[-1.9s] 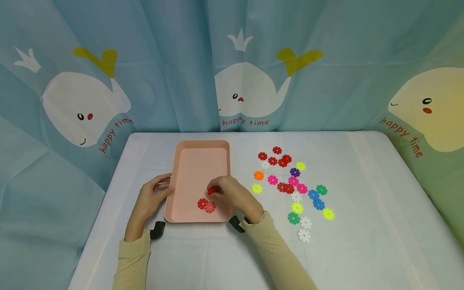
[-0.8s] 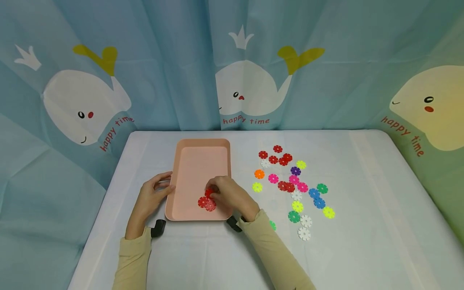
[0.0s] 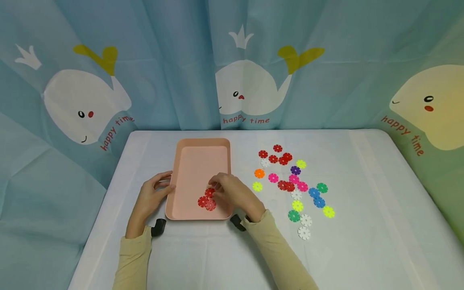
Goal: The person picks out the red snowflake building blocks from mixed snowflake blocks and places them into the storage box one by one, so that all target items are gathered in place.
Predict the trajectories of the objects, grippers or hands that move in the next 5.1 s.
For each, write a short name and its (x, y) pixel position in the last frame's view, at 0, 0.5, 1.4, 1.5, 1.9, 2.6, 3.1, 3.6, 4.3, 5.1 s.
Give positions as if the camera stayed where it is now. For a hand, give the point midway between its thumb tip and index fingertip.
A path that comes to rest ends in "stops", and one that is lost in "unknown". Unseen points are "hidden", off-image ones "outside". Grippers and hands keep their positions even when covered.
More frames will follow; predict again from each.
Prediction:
right hand: (220, 192) (225, 190) (236, 186) (237, 186) (247, 184) (261, 182) (269, 182) (277, 182) (285, 182) (289, 185)

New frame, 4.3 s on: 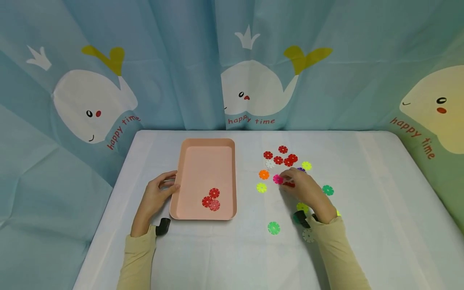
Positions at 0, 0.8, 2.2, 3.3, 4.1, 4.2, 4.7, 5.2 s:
red snowflake block: (288, 185) (287, 185) (285, 183) (269, 186) (257, 188) (255, 188) (248, 188) (242, 189)
right hand: (290, 184) (294, 186) (292, 186) (277, 188) (265, 189) (264, 189) (255, 190) (249, 189)

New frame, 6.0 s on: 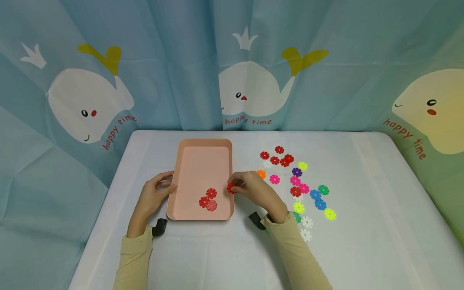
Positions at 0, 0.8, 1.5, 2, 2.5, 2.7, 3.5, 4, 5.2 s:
red snowflake block: (231, 188) (220, 187) (214, 186) (210, 186) (207, 187) (206, 187) (203, 189) stops
right hand: (238, 190) (227, 188) (221, 187) (217, 188) (213, 188) (213, 189) (211, 188) (210, 189) (218, 183)

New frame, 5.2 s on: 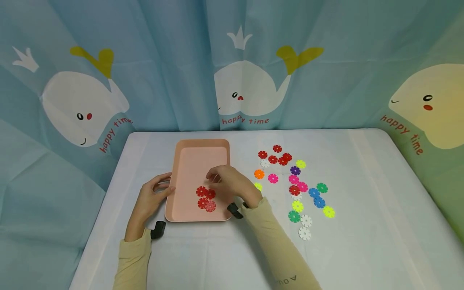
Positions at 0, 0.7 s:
right hand: (217, 184) (228, 180)

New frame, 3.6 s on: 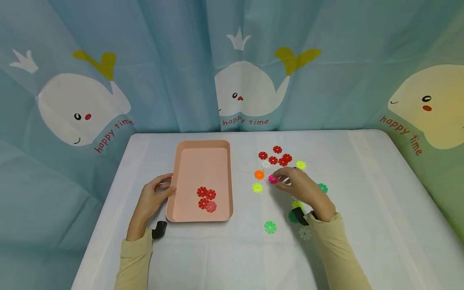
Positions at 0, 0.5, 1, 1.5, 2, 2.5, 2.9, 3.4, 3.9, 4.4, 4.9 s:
red snowflake block: hidden hidden hidden (294, 189) (294, 190) (294, 190) (295, 189) (291, 191) (286, 190) (277, 188) (268, 188)
right hand: (283, 183) (290, 185) (294, 187) (298, 189) (299, 191) (299, 192) (299, 194) (296, 192) (292, 190) (282, 188) (274, 188)

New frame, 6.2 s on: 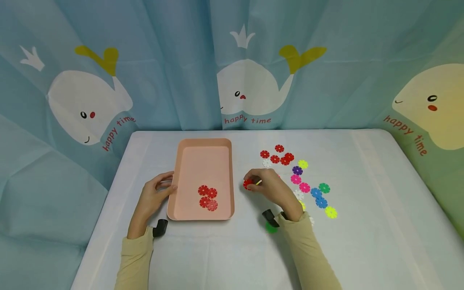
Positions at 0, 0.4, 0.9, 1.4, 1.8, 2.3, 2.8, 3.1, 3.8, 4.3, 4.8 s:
red snowflake block: (248, 184) (241, 184) (235, 184) (227, 183) (221, 183) (216, 183) (214, 183) stops
right hand: (253, 187) (247, 186) (240, 187) (233, 187) (227, 186) (224, 186) (221, 186) stops

